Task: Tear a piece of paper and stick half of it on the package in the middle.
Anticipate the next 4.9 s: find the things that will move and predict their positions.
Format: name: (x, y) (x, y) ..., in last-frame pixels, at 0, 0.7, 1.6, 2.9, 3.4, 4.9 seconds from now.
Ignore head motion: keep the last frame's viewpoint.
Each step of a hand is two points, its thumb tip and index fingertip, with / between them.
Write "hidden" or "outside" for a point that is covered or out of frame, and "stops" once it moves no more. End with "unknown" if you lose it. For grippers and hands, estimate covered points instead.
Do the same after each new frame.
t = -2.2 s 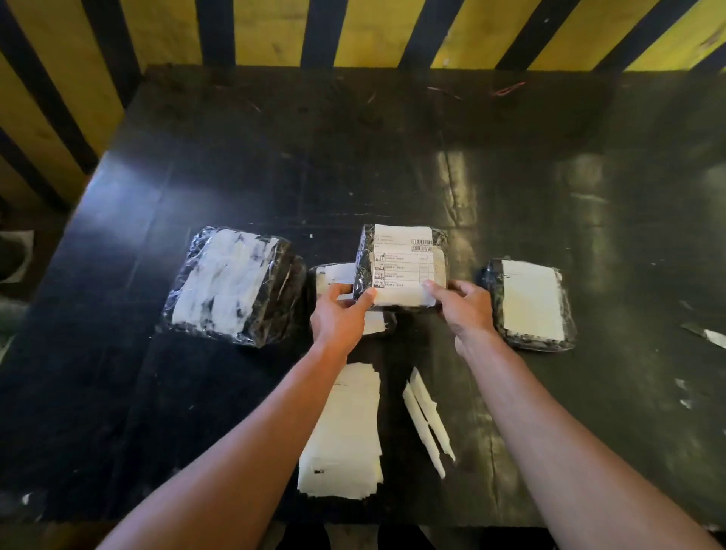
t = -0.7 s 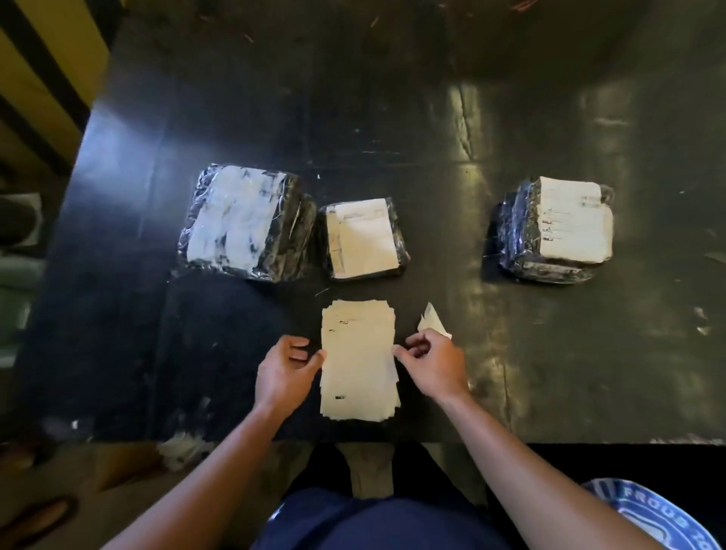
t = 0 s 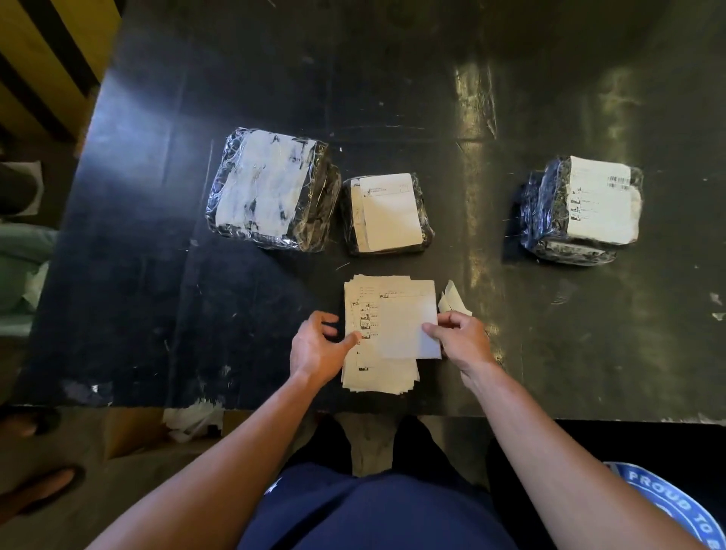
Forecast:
mostly blank white sticker label: (408, 320) (368, 281) (365, 300) (369, 300) (372, 304) (384, 247)
left hand: (357, 330)/(335, 319) (356, 263)/(361, 250) (351, 278)/(366, 260) (359, 279)/(373, 265) (369, 281)/(380, 265) (345, 248)/(356, 256)
right hand: (422, 327)/(426, 325) (430, 249)/(421, 247) (430, 248)/(417, 257) (429, 252)/(425, 265) (424, 257)/(427, 267) (447, 239)/(448, 248)

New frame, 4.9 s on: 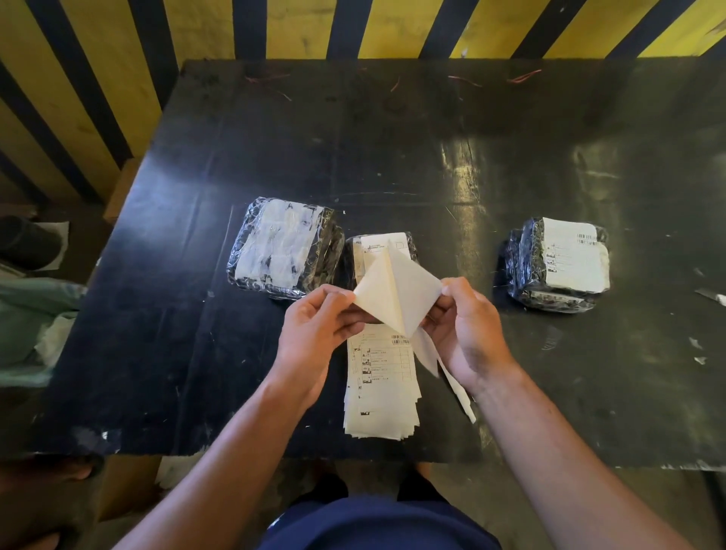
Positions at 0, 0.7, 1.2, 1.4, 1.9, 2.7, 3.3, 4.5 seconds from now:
mostly blank white sticker label: (381, 295) (326, 299) (393, 337) (405, 334) (408, 315) (414, 304) (392, 262) (388, 264)
white label backing paper: (419, 297) (519, 308) (474, 346) (476, 352) hidden hidden (479, 359) (479, 359)
left hand: (348, 296)/(357, 303) (298, 303)/(306, 304) (363, 326)/(372, 334) (376, 322)/(385, 328) (381, 310)/(391, 312) (387, 301)/(388, 304) (368, 263)/(362, 259) (366, 263)/(362, 260)
right hand: (435, 288)/(435, 296) (551, 313)/(548, 317) (479, 367)/(478, 366) (488, 368)/(484, 365) (431, 338)/(437, 337) (438, 306)/(444, 298) (415, 261)/(416, 262) (408, 256)/(413, 257)

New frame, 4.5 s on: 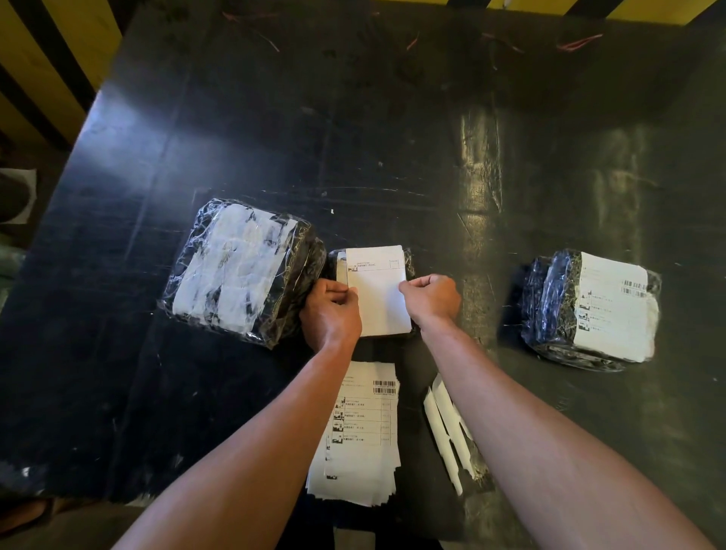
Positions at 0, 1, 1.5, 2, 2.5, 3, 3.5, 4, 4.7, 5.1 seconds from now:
left hand: (351, 289)/(345, 286) (378, 339)/(366, 290) (376, 349)/(364, 291) (368, 356)/(363, 293) (367, 354)/(364, 293) (349, 368)/(356, 316) (363, 345)/(361, 306) (365, 331)/(357, 283) (389, 297)/(378, 256) (381, 289)/(351, 246)
right hand: (404, 283)/(411, 285) (391, 258)/(400, 228) (400, 302)/(405, 266) (406, 342)/(408, 299) (412, 366)/(410, 317) (396, 356)/(397, 304) stops

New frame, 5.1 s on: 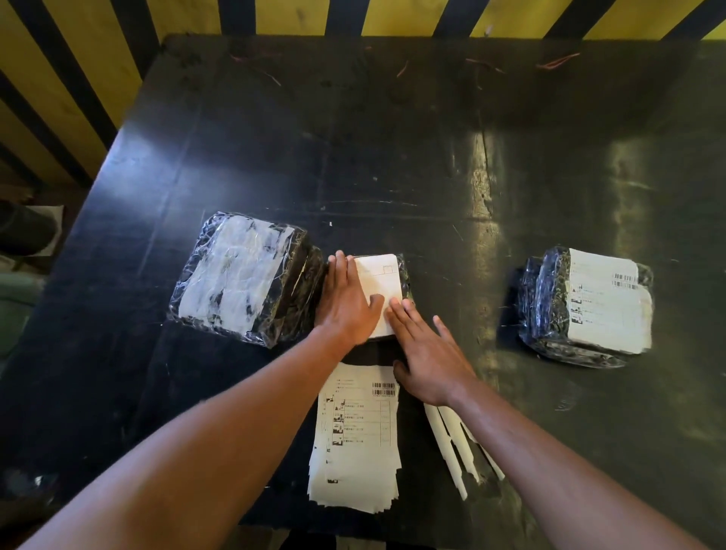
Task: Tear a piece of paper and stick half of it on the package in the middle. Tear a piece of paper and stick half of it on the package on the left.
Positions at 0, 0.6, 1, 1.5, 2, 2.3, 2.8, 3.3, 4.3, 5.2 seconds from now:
black wrapped package with mostly blank label: (372, 295) (380, 302) (483, 282) (628, 294) stops
mostly blank white sticker label: (379, 291) (384, 301) (490, 282) (639, 296) stops
white sticker label with barcodes: (358, 412) (358, 412) (358, 412) (358, 412) (358, 412) (358, 412) (361, 426) (384, 424) (275, 432) (262, 465)
left hand: (377, 292)/(348, 253) (359, 322)/(341, 313) (460, 309)/(423, 283) (603, 323)/(570, 289) (479, 352)/(472, 326) (324, 398)/(323, 387) (327, 448)/(314, 430) (320, 429)/(305, 414) (258, 405)/(272, 394) (254, 425)/(274, 429)
right hand: (391, 359)/(389, 303) (403, 310)/(417, 303) (523, 302)/(538, 290) (679, 325)/(669, 317) (634, 361)/(658, 346) (435, 427)/(445, 423) (378, 427)/(394, 435) (402, 437)/(404, 435) (356, 394)/(345, 408) (330, 431)/(319, 450)

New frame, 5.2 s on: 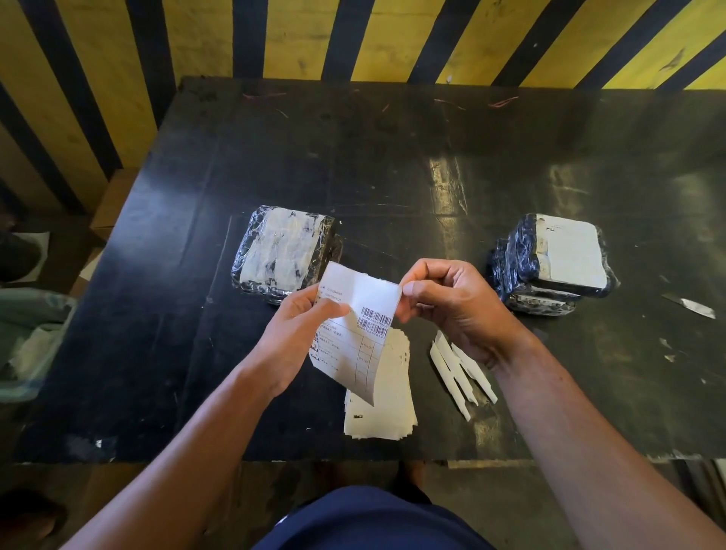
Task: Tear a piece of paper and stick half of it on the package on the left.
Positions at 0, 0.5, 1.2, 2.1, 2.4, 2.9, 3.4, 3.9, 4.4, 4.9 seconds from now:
white sticker label with barcodes: (354, 328) (385, 289) (410, 308) (361, 298) (365, 301) (405, 327) (418, 320) (417, 311) (355, 290) (295, 257)
white label backing paper: hidden hidden (422, 328) (495, 294) (497, 322) (459, 358) hidden hidden hidden hidden
left hand: (347, 304)/(358, 309) (380, 298)/(375, 284) (384, 286)/(389, 289) (319, 286)/(324, 278) (350, 300)/(357, 299) (381, 311)/(390, 311) (398, 304)/(403, 304) (391, 290)/(393, 291) (322, 289)/(323, 292) (263, 248)/(254, 250)
right hand: (402, 290)/(399, 296) (398, 284)/(401, 291) (407, 281)/(410, 291) (540, 294)/(539, 290) (509, 316)/(513, 324) (473, 369)/(476, 369) (448, 348)/(460, 339) (450, 312)/(456, 317) (386, 292)/(385, 297) (312, 255)/(316, 260)

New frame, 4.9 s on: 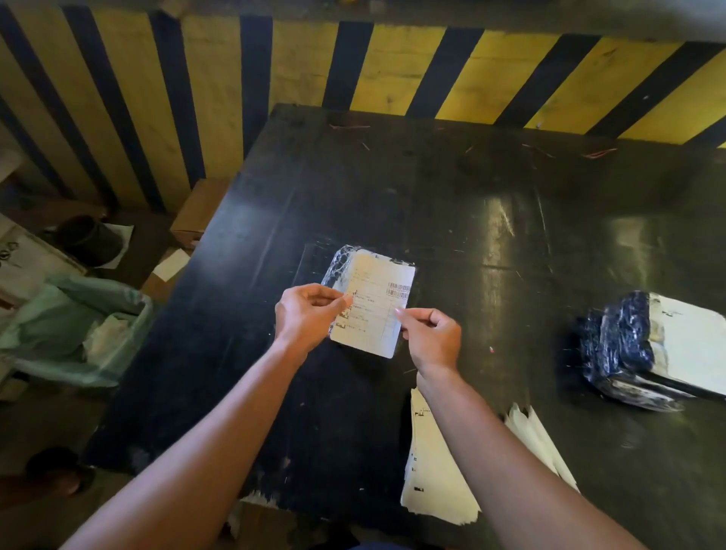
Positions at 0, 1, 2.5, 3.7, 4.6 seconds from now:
left hand: (349, 296)/(340, 297) (345, 279)/(334, 283) (362, 311)/(355, 278) (362, 314)/(356, 279) (364, 360)/(360, 313)
right hand: (398, 310)/(402, 316) (389, 295)/(390, 300) (365, 294)/(363, 262) (390, 377)/(385, 326) (386, 350)/(383, 295)

